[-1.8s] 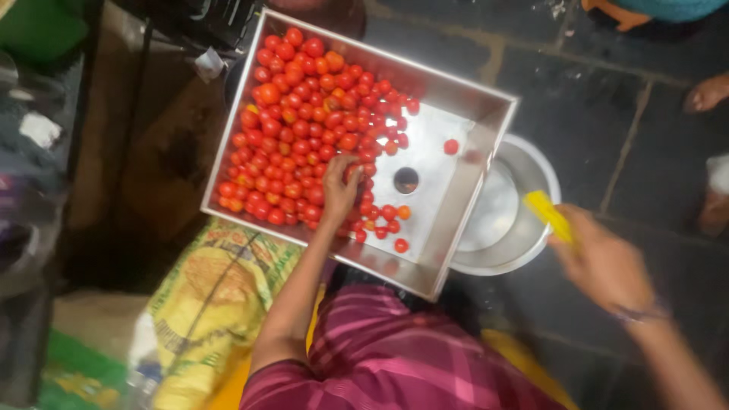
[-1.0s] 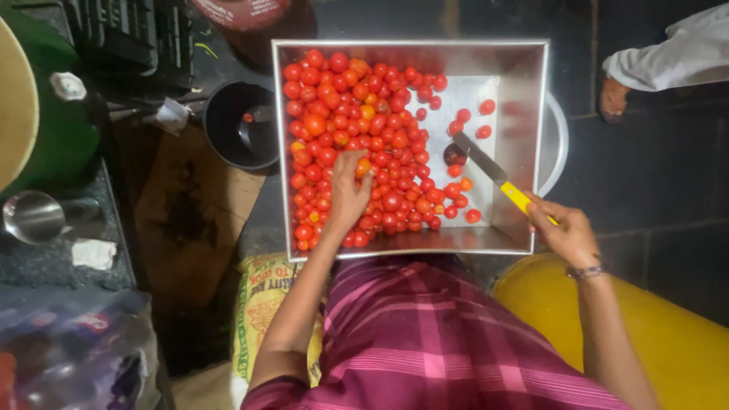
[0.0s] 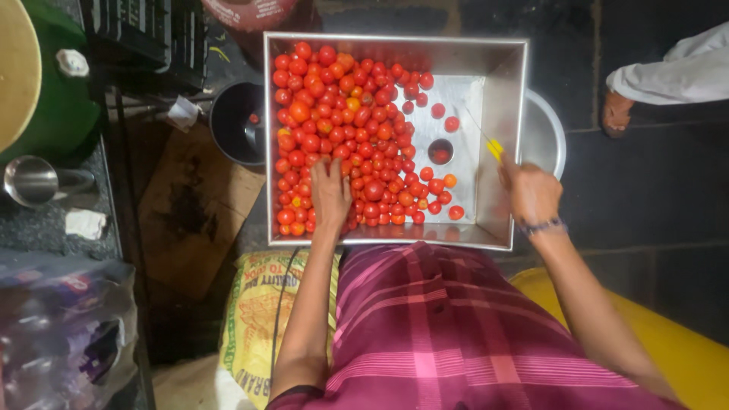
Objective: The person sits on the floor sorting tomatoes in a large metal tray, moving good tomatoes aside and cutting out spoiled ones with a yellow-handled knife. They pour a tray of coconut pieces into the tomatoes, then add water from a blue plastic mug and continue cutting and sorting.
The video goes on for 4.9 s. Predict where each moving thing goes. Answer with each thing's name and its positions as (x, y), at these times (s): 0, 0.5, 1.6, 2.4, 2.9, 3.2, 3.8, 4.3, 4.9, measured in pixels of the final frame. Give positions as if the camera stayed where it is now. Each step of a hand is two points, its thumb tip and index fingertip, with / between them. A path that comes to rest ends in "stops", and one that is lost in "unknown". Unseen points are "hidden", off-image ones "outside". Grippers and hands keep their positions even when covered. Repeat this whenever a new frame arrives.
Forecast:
yellow-handled knife: (491, 145) (476, 166) hidden (430, 184) (507, 213) (485, 206) (498, 151) (498, 190) (479, 155)
left hand: (344, 178)/(337, 160) (349, 179)/(340, 159) (315, 255)/(300, 241) (382, 147)/(389, 115) (425, 154)/(441, 146) (400, 148)/(404, 140) (413, 150)/(407, 126) (424, 140)/(433, 125) (349, 209)/(349, 198)
right hand: (504, 172)/(506, 160) (495, 193)/(489, 179) (428, 156)/(433, 158) (426, 199)/(424, 183) (507, 241)/(518, 239) (497, 227)/(494, 211) (503, 173)/(504, 168) (505, 221)/(515, 199) (489, 162)/(480, 154)

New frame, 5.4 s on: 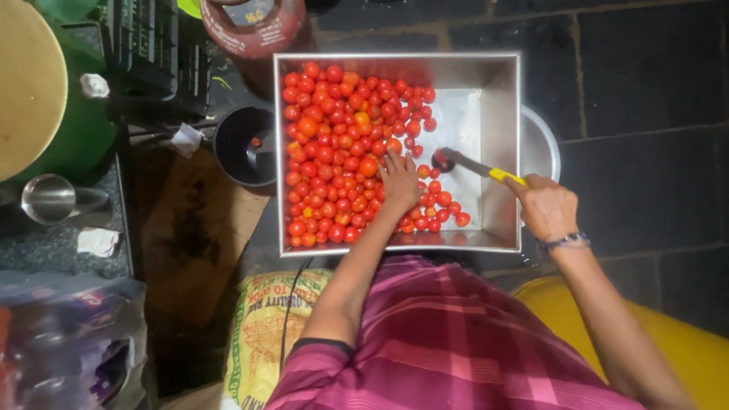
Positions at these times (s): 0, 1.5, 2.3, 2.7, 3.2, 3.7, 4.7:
yellow-handled knife: (493, 173) (455, 157) (477, 134) (489, 121) (517, 165) (513, 239) (493, 197)
left hand: (426, 187)/(407, 149) (390, 184)/(384, 163) (388, 179)/(389, 166) (340, 221)/(338, 210) (355, 209)/(355, 196) (374, 208)/(377, 195) (426, 160)/(427, 142)
right hand: (532, 198)/(508, 179) (471, 170)/(463, 159) (447, 174)/(453, 175) (520, 146)/(503, 126) (528, 199)/(524, 177) (514, 266)/(528, 247) (503, 230)/(502, 207)

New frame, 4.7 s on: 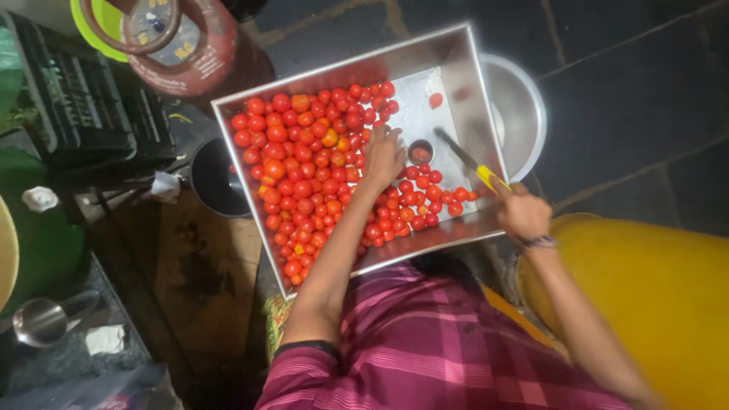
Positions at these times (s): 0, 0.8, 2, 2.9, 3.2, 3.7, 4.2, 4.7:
yellow-handled knife: (481, 171) (510, 240) (475, 189) (500, 209) (478, 219) (443, 117) (488, 172) (497, 176)
left hand: (403, 150)/(400, 131) (396, 176)/(391, 150) (385, 177)/(383, 167) (409, 131)/(417, 98) (428, 148)/(426, 126) (347, 146)/(342, 130) (385, 130)/(367, 104) (397, 147)/(397, 129)
right hand: (499, 203)/(492, 179) (530, 279)/(532, 249) (482, 217)/(487, 195) (505, 242)/(513, 216) (478, 243)/(488, 225) (457, 148)/(459, 114) (511, 204)/(503, 176) (511, 209)/(512, 179)

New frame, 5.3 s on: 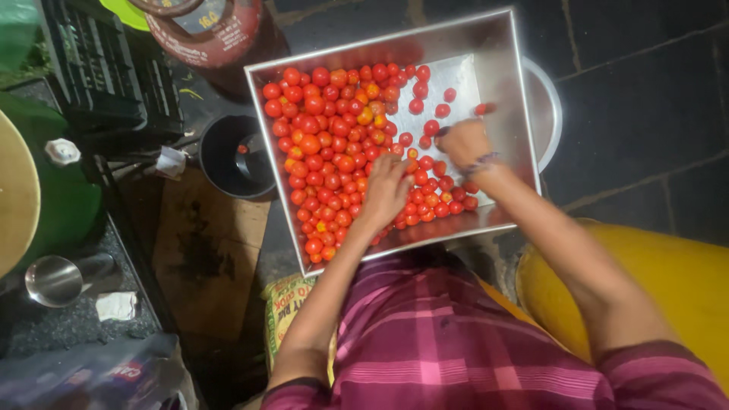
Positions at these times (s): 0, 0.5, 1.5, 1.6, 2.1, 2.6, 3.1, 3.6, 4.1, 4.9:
yellow-handled knife: (493, 140) (470, 119) (490, 118) (489, 133) (505, 205) (498, 170) (518, 197) (491, 224) (523, 220) (495, 134)
pile of red tomatoes: (339, 157) (339, 153) (317, 169) (320, 167) (326, 166) (327, 162) (328, 163) (326, 160) (329, 159) (337, 159)
left hand: (406, 178)/(407, 163) (416, 132)/(418, 100) (407, 151)/(394, 128) (409, 143)/(394, 112) (413, 146)/(416, 125) (417, 129)/(424, 119) (431, 141)/(441, 117) (442, 183)/(452, 175) (441, 167)/(458, 159) (418, 165)/(414, 140)
right hand: (437, 139)/(442, 139) (484, 165)/(474, 126) (506, 162)/(504, 125) (498, 178)/(498, 140) (512, 238)/(520, 212) (499, 208)/(510, 179) (528, 240)/(532, 211) (493, 254)/(501, 235) (531, 258)/(538, 236) (509, 185)/(502, 148)

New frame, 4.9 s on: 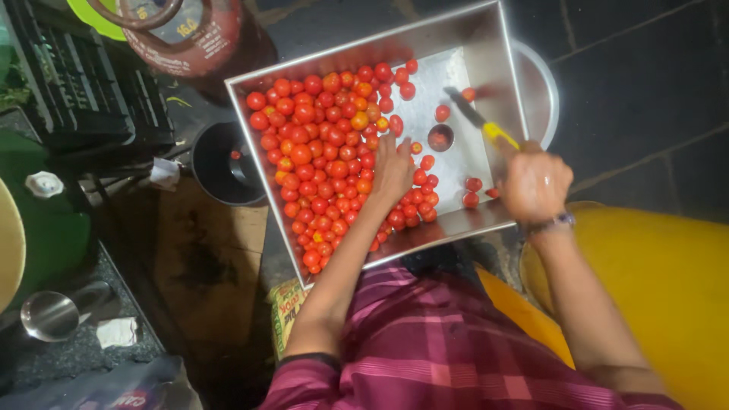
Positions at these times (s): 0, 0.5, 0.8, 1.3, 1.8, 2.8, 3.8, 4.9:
yellow-handled knife: (489, 129) (517, 138) (505, 163) (475, 112) (563, 222) (483, 221) (471, 142) (473, 148)
pile of red tomatoes: (328, 162) (330, 170) (326, 168) (313, 168) (317, 172) (329, 161) (332, 161) (327, 164)
left hand: (412, 162)/(406, 137) (432, 114)/(431, 90) (426, 139)/(424, 119) (396, 111)/(392, 84) (461, 210)/(461, 203) (400, 183)/(407, 149) (403, 160)/(402, 150) (415, 171)/(413, 153)
right hand: (505, 181)/(497, 143) (533, 177)/(534, 149) (529, 192)/(529, 171) (506, 144)/(487, 115) (609, 265)/(583, 231) (513, 253)/(494, 224) (491, 158)/(475, 144) (497, 177)/(497, 164)

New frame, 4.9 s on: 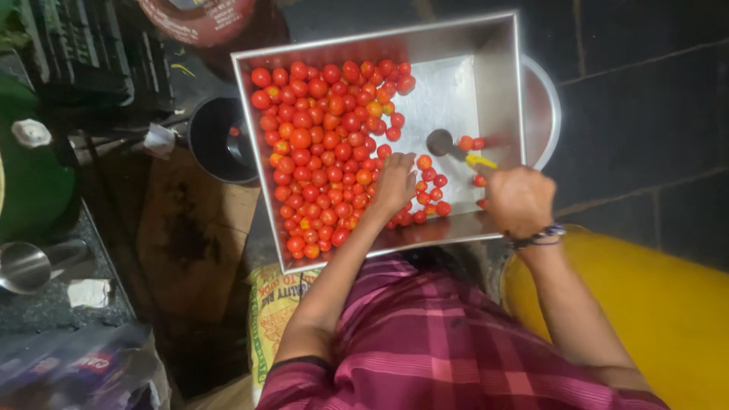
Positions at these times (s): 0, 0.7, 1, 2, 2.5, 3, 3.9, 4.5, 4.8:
yellow-handled knife: (472, 158) (503, 197) (485, 188) (521, 217) (476, 193) (500, 182) (538, 223) (515, 189) (512, 155)
pile of red tomatoes: (325, 154) (329, 154) (324, 151) (307, 153) (323, 150) (338, 149) (324, 153) (332, 154) (334, 151)
left hand: (411, 173)/(412, 155) (437, 137)/(438, 127) (428, 158)/(422, 142) (431, 154)/(441, 143) (385, 154)/(385, 149) (461, 150)/(453, 137) (440, 133)/(445, 125) (452, 137)/(456, 121) (427, 135)/(416, 86)
right hand: (491, 190)/(492, 177) (514, 233)/(521, 207) (489, 220)/(495, 195) (538, 257)/(541, 230) (498, 226)/(486, 203) (515, 214)/(520, 191) (558, 262)/(559, 234) (541, 230)/(537, 201) (529, 195)/(528, 167)

